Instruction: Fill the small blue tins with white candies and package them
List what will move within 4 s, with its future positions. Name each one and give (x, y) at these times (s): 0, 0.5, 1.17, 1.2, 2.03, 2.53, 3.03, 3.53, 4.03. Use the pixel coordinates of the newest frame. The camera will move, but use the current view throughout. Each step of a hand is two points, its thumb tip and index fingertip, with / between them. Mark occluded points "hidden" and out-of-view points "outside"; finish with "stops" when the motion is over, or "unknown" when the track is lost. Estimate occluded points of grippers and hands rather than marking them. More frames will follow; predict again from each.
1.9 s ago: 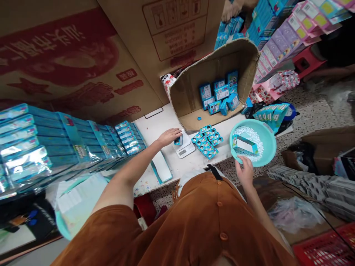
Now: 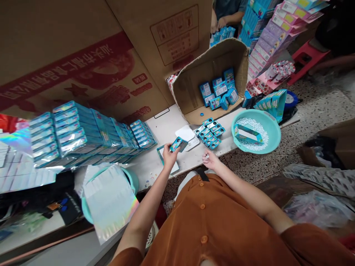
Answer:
small blue tin: (177, 145) (182, 132) (183, 133) (183, 133) (186, 132) (201, 143) (200, 141) (197, 143) (179, 136)
handful of white candies: (206, 157) (224, 160) (222, 154) (222, 154) (221, 153) (217, 150) (213, 147) (208, 144) (217, 142)
left hand: (179, 148)/(173, 144) (184, 135)/(180, 131) (183, 157)/(178, 153) (184, 157)/(179, 154) (187, 134)/(184, 129) (200, 147)/(208, 143) (199, 147)/(207, 143) (195, 143)/(198, 137) (182, 135)/(175, 133)
right hand: (205, 149)/(207, 154) (224, 152)/(227, 158) (221, 147)/(224, 152) (221, 147)/(225, 152) (221, 146)/(222, 147) (208, 137)/(206, 137) unknown

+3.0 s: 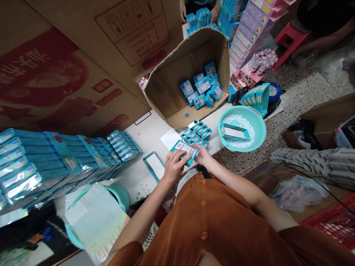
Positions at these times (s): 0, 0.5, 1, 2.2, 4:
small blue tin: (185, 152) (183, 152) (164, 144) (167, 139) (225, 128)
handful of white candies: (200, 154) (195, 152) (204, 149) (213, 152) hidden
left hand: (183, 160)/(192, 156) (180, 156)/(181, 149) (167, 145)/(160, 143) (168, 157)/(160, 153) (221, 132)/(226, 122)

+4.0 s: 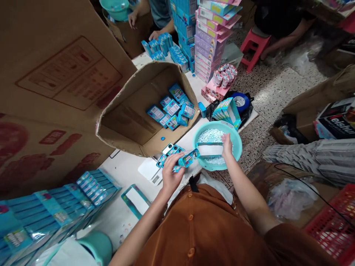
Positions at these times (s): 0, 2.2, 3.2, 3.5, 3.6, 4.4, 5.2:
small blue tin: (188, 159) (157, 173) (141, 173) (142, 172) (142, 172) (142, 172) (147, 200)
handful of white candies: hidden hidden (204, 189) (205, 192) (205, 192) (201, 194) (175, 187)
left hand: (182, 165)/(184, 155) (159, 180)/(153, 175) (143, 175)/(137, 172) (143, 183)/(133, 178) (143, 184)/(133, 179) (142, 188)/(132, 184) (141, 208)/(139, 201)

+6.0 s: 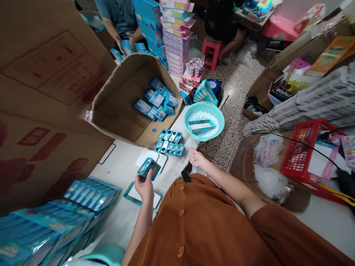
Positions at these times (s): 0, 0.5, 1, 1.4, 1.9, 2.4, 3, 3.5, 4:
small blue tin: (149, 168) (153, 165) (137, 169) (137, 164) (143, 161) (144, 160) (142, 160) (132, 178) (130, 191)
left hand: (151, 170)/(146, 171) (155, 167)/(149, 167) (142, 170)/(132, 171) (140, 164)/(132, 164) (148, 168)/(135, 166) (149, 177)/(138, 175) (144, 164)/(134, 158) (130, 182)/(126, 176) (127, 197)/(124, 190)
right hand: (191, 147)/(195, 154) (199, 150)/(202, 156) (203, 152)/(205, 157) (204, 153)/(206, 157) (204, 155)/(206, 158) (201, 154)/(203, 157) (201, 153)/(204, 157) (201, 154)/(205, 158) (197, 153)/(200, 157)

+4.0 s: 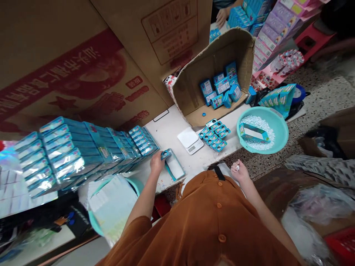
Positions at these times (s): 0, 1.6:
handful of white candies: (237, 167) (292, 183)
left hand: (163, 158)/(163, 152) (253, 157)/(250, 147)
right hand: (237, 159)/(239, 165) (297, 177)/(289, 173)

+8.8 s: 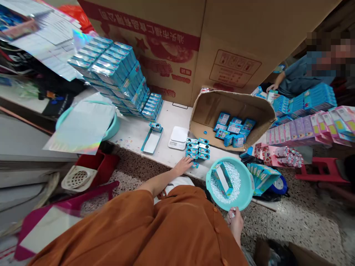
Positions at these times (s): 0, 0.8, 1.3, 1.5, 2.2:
handful of white candies: (231, 214) (219, 211) (219, 217) (218, 216) (215, 208)
small blue tin: (194, 164) (169, 157) (171, 157) (171, 158) (174, 137)
left hand: (190, 166)/(193, 166) (170, 160)/(171, 153) (169, 161)/(172, 153) (163, 159)/(173, 157) (173, 139)/(173, 135)
right hand: (238, 206)/(233, 211) (224, 204)/(219, 208) (225, 209)/(220, 213) (223, 209)/(218, 213) (222, 202)/(216, 204)

